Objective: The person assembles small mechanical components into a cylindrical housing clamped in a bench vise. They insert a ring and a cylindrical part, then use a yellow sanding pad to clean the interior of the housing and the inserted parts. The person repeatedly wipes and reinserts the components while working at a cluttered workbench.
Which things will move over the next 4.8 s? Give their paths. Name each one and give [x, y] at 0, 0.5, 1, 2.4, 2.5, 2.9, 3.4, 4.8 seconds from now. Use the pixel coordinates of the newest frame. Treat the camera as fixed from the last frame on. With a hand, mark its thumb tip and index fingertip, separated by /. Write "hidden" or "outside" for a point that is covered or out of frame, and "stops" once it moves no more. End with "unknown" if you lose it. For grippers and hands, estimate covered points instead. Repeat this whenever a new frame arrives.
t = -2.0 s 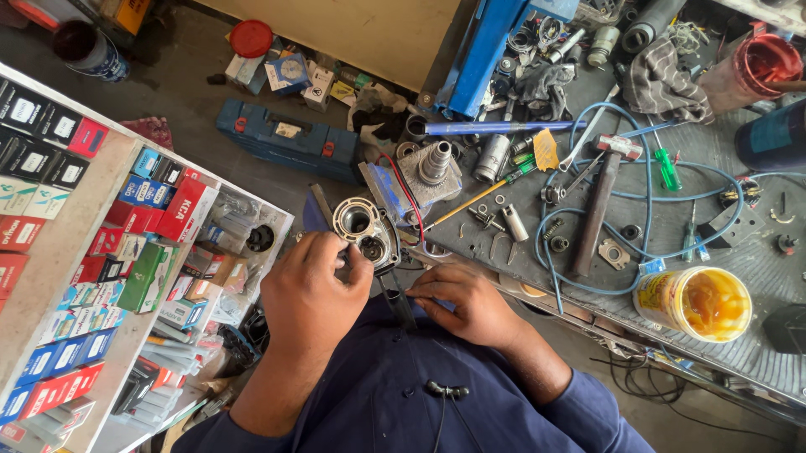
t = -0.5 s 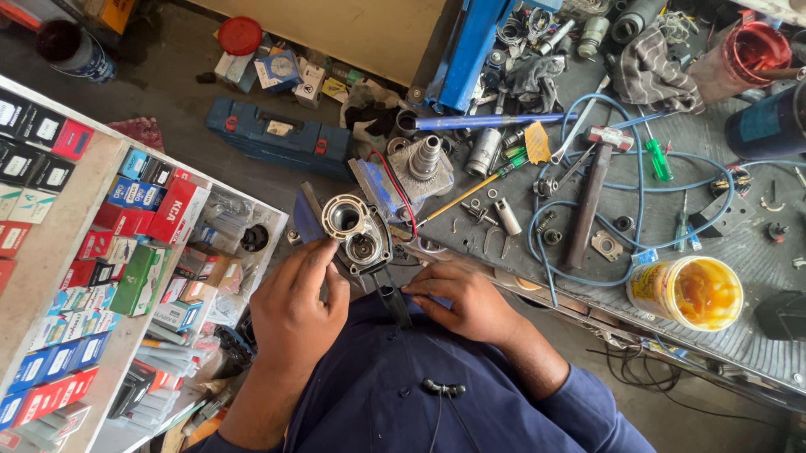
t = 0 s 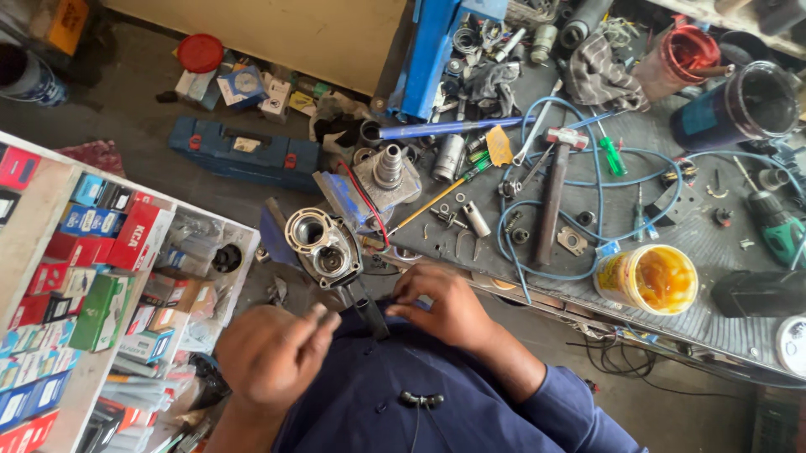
yellow sanding pad: [499, 146] [499, 146] [499, 146] hidden hidden [349, 269] [357, 270] [360, 318]
left hand: [334, 312]/[319, 307] [382, 337]/[385, 298] [277, 425]/[362, 304] [297, 275]/[291, 214] [299, 279]/[300, 215] [284, 287]/[305, 217] [280, 301]/[304, 219] [278, 289]/[288, 240]
right hand: [392, 315]/[406, 306] [536, 282]/[430, 246] [444, 210]/[470, 174] [337, 278]/[339, 259] [321, 278]/[334, 262] [318, 280]/[329, 261] [324, 277]/[332, 271] [356, 348]/[347, 329]

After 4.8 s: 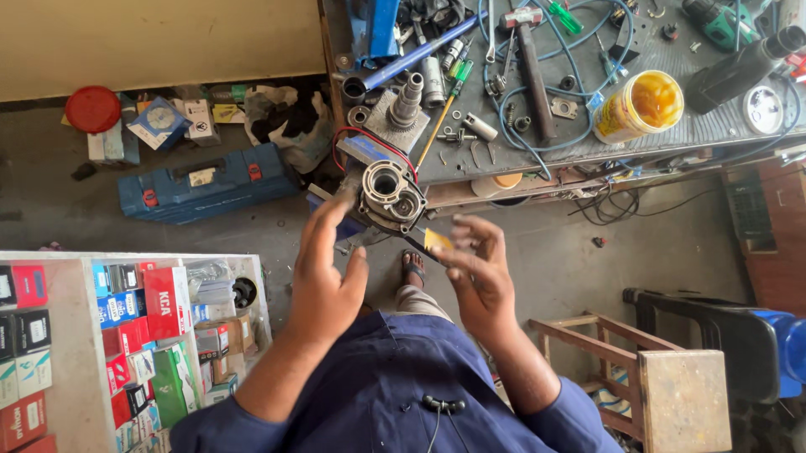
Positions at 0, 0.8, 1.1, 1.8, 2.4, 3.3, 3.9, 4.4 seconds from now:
yellow sanding pad: [437, 242] [419, 295] [413, 305] [409, 308] [397, 311] [388, 300] [463, 272] [465, 69]
left hand: [360, 250]/[352, 201] [397, 290]/[400, 277] [402, 299]/[404, 286] [398, 291]/[394, 282] [392, 286]/[390, 271] [400, 294]/[397, 286] [460, 253]/[453, 248] [536, 181]/[517, 148]
right hand: [445, 267]/[436, 252] [435, 289]/[433, 276] [426, 295]/[421, 283] [416, 292]/[412, 281] [403, 301]/[407, 275] [411, 296]/[413, 288] [544, 173]/[538, 174] [521, 177]/[523, 172]

